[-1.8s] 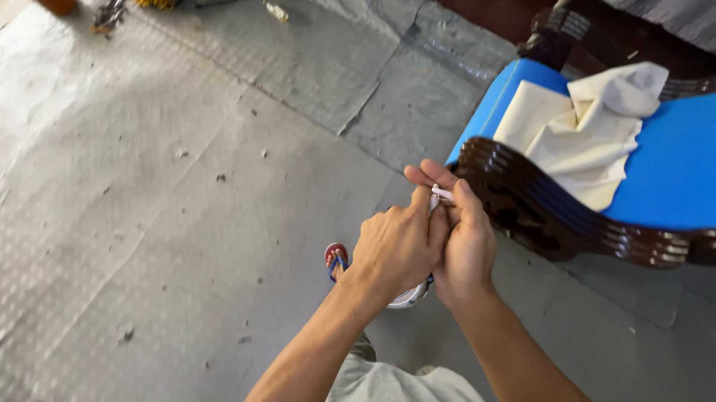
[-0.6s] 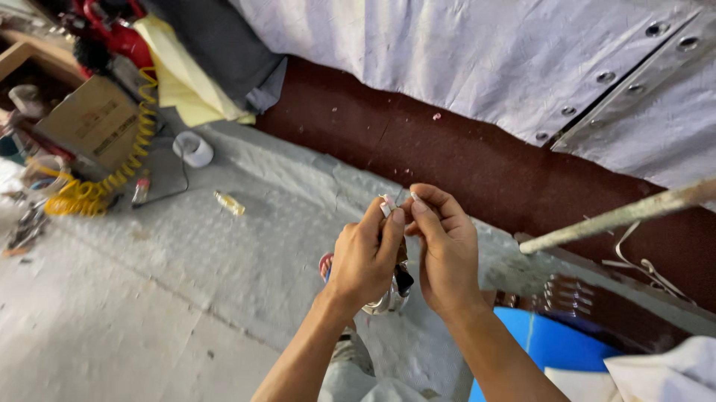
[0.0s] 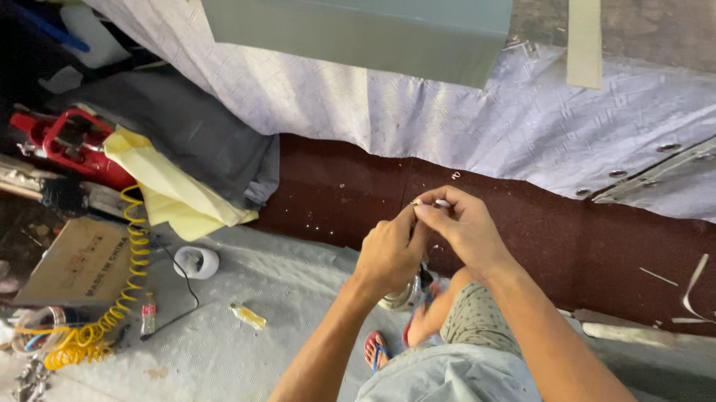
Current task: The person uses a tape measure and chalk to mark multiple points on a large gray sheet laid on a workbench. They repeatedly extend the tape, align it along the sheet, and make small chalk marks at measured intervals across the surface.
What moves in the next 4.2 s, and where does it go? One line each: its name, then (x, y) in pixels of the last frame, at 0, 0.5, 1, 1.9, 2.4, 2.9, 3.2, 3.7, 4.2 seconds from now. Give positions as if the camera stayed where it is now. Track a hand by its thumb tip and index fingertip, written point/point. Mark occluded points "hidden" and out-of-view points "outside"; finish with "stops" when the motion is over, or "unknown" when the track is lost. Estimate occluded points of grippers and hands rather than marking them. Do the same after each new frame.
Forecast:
tape measure with chrome case and yellow blade: (405, 293) (372, 104) (343, 11) outside outside outside outside outside outside
white chalk stick: (440, 203) (414, 27) outside outside outside outside outside outside outside
left hand: (425, 219)/(427, 215) (398, 25)/(391, 38) outside outside outside outside outside outside outside
right hand: (424, 210)/(418, 207) (398, 19)/(394, 29) outside outside outside outside outside outside outside

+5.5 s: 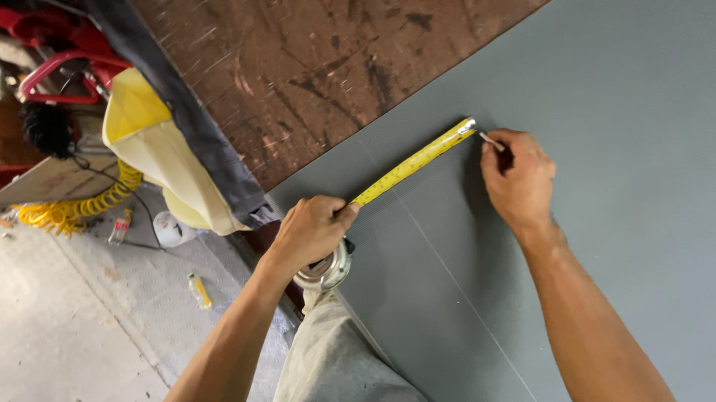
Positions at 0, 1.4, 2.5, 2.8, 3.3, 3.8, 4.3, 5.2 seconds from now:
tape measure with chrome case and yellow blade: (324, 268) (318, 267) (410, 378) (433, 381) (444, 391) (455, 400) stops
white chalk stick: (490, 141) (479, 140) (609, 362) (607, 323) (576, 278) (531, 264) stops
white chalk stick: hidden hidden (656, 388) (642, 386) stops
white chalk stick with pinkish tip: hidden hidden (669, 395) (709, 371) stops
left hand: (356, 206)/(340, 229) (351, 205)/(337, 227) (450, 325)/(437, 347) (462, 325)/(454, 349) (475, 335)/(464, 358) (477, 333)/(463, 360) (473, 335)/(464, 352) (471, 332)/(457, 352)
right hand: (488, 142)/(496, 134) (475, 143)/(483, 138) (608, 361)/(638, 356) (605, 330)/(612, 323) (579, 282)/(584, 276) (531, 267)/(537, 258) stops

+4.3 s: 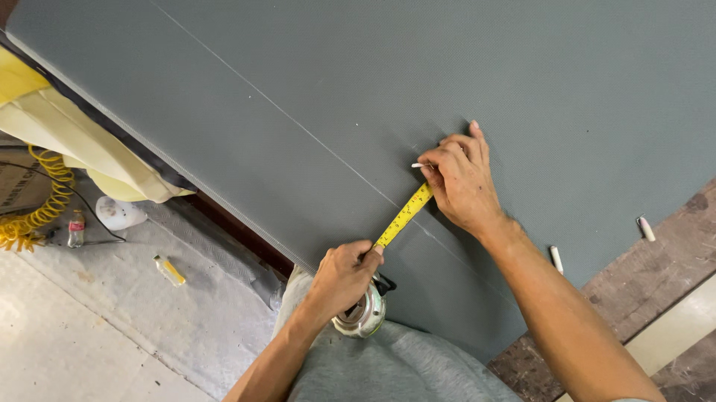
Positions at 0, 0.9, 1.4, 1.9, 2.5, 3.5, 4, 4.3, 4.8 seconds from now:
tape measure with chrome case and yellow blade: (361, 312) (361, 309) (360, 308) (359, 310) (359, 310) (363, 314) (358, 308) (394, 299) (423, 273)
white chalk stick: (420, 165) (422, 165) (419, 164) (487, 158) (486, 172) (486, 179) (475, 198) (493, 236) (523, 232)
left hand: (379, 249)/(377, 268) (376, 246)/(367, 268) (378, 246)/(370, 270) (375, 246)/(371, 266) (376, 250)/(374, 266) (382, 254)/(379, 269) (380, 252)/(380, 271) (421, 248)/(419, 266) (445, 218)/(443, 240)
right hand: (421, 169)/(423, 159) (421, 167)/(424, 158) (420, 168)/(421, 159) (487, 160)/(492, 154) (484, 173)/(490, 168) (482, 180)/(488, 176) (479, 207)/(483, 199) (491, 240)/(495, 232) (519, 232)/(524, 228)

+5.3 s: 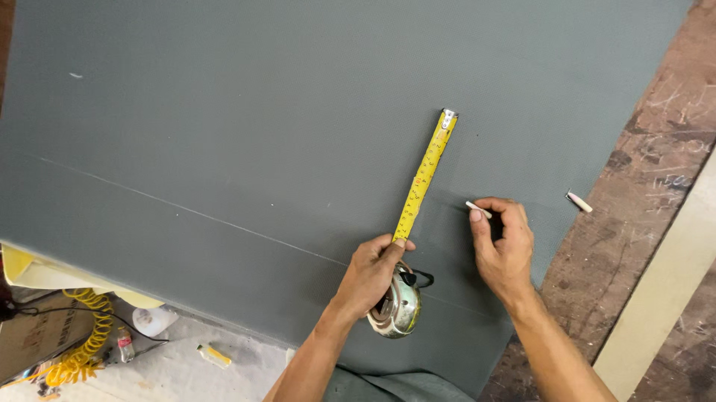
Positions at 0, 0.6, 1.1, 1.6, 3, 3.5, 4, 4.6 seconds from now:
tape measure with chrome case and yellow blade: (396, 306) (402, 308) (403, 305) (405, 302) (411, 291) stops
white chalk stick: (478, 209) (471, 208) (497, 158) (479, 125) (484, 118) stops
left hand: (402, 241)/(414, 250) (404, 242)/(415, 244) (406, 241)/(416, 244) (410, 238)/(420, 243) (415, 227)/(425, 234) stops
right hand: (474, 211)/(480, 204) (468, 210)/(475, 202) (492, 159)/(500, 153) (476, 126)/(480, 121) (482, 117)/(490, 116) stops

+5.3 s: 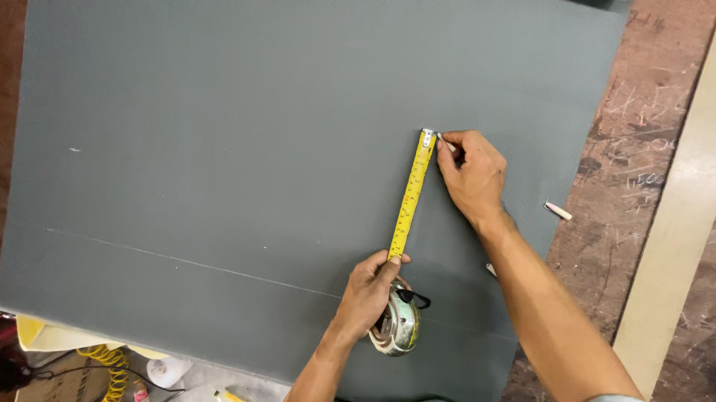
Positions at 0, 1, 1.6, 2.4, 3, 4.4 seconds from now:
tape measure with chrome case and yellow blade: (397, 323) (204, 306) (83, 260) (83, 245) (79, 243) (74, 239)
white chalk stick: (445, 142) (500, 173) (340, 159) (154, 47) (120, 35) (309, 187)
left hand: (398, 257)/(411, 261) (197, 255)/(219, 253) (75, 203)/(100, 207) (78, 182)/(109, 187) (79, 176)/(108, 185) (49, 181)/(84, 169)
right hand: (442, 142)/(449, 138) (504, 183)/(507, 173) (336, 164)/(346, 157) (152, 50)/(161, 44) (118, 38)/(125, 29) (310, 189)/(319, 183)

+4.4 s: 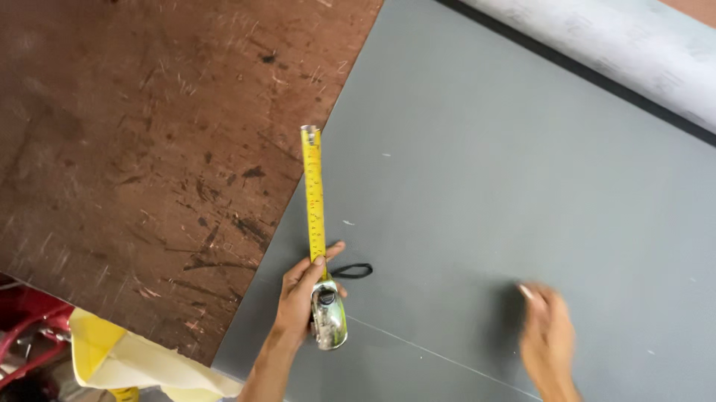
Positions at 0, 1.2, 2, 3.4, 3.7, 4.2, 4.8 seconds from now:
tape measure with chrome case and yellow blade: (328, 314) (258, 386) (332, 367) outside (341, 392) (338, 376) (342, 375)
white chalk stick: (526, 293) outside outside (599, 110) (454, 232) (404, 215) (404, 211)
left hand: (318, 259)/(337, 250) (247, 338)/(262, 333) (333, 317)/(343, 317) (398, 381)/(407, 390) (349, 328)/(357, 345) (347, 310)/(353, 328) (350, 308)/(356, 326)
right hand: (536, 296)/(530, 289) outside outside (627, 112)/(635, 108) (457, 235)/(451, 225) (379, 225)/(402, 211) (390, 222)/(401, 217)

